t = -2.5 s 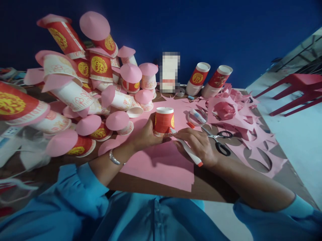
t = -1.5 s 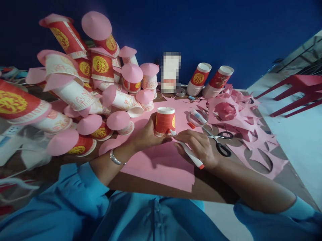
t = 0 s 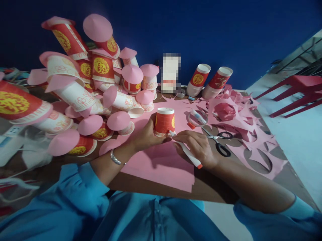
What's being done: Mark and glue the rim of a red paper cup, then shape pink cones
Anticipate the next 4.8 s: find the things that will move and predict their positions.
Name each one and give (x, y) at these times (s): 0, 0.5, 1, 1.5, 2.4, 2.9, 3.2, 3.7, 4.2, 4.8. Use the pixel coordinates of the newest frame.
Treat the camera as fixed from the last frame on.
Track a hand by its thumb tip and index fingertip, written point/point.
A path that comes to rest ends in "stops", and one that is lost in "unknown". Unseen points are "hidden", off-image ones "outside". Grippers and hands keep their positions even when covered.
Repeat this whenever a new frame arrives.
left hand: (174, 140)/(163, 118) (174, 139)/(164, 118) (177, 137)/(163, 111) (175, 138)/(159, 109) (170, 136)/(166, 112) (168, 134)/(166, 116) (170, 137)/(167, 119) (173, 139)/(167, 120) (173, 142)/(167, 120) (173, 142)/(167, 121)
right hand: (175, 142)/(173, 140) (175, 141)/(172, 140) (176, 145)/(173, 137) (173, 148)/(170, 140) (173, 152)/(171, 138) (174, 152)/(171, 139) (176, 147)/(173, 140) (175, 146)/(172, 143) stops

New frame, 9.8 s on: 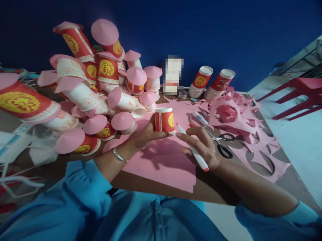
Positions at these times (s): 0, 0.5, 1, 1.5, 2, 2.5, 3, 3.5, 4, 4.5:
white marker with red tip: (193, 149) (189, 154) (188, 153) stops
left hand: (171, 134)/(169, 120) (174, 138)/(167, 121) stops
right hand: (182, 149)/(176, 135) (178, 148)/(174, 142) (178, 146)/(174, 141) stops

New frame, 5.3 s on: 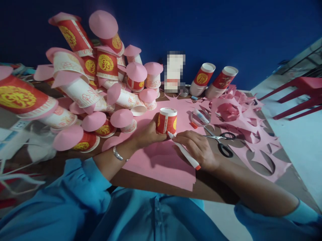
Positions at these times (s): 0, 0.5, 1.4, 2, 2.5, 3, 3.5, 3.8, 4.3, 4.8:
red paper cup: (167, 122) (166, 122) (165, 120) (166, 120) (165, 118) (165, 117) (162, 113) (161, 114) (164, 117) (169, 126)
white marker with red tip: (185, 152) (186, 152) (189, 153) (186, 150) (204, 190) (198, 206) (184, 155) (182, 144) (194, 127) (193, 129)
left hand: (172, 137)/(168, 118) (173, 136)/(167, 118) (173, 135)/(168, 119) (172, 134)/(169, 116) (170, 132)/(168, 114) (170, 129)/(169, 116) (158, 120)/(164, 107) (158, 119)/(165, 107) (161, 126)/(169, 109) (167, 138)/(177, 117)
right hand: (175, 145)/(171, 141) (175, 144)/(173, 142) (178, 147)/(175, 142) (176, 147)/(173, 138) (180, 188)/(172, 178) (169, 215)/(173, 198) (174, 155)/(169, 155) (172, 146)/(174, 147) (172, 137)/(185, 114) (172, 139)/(184, 115)

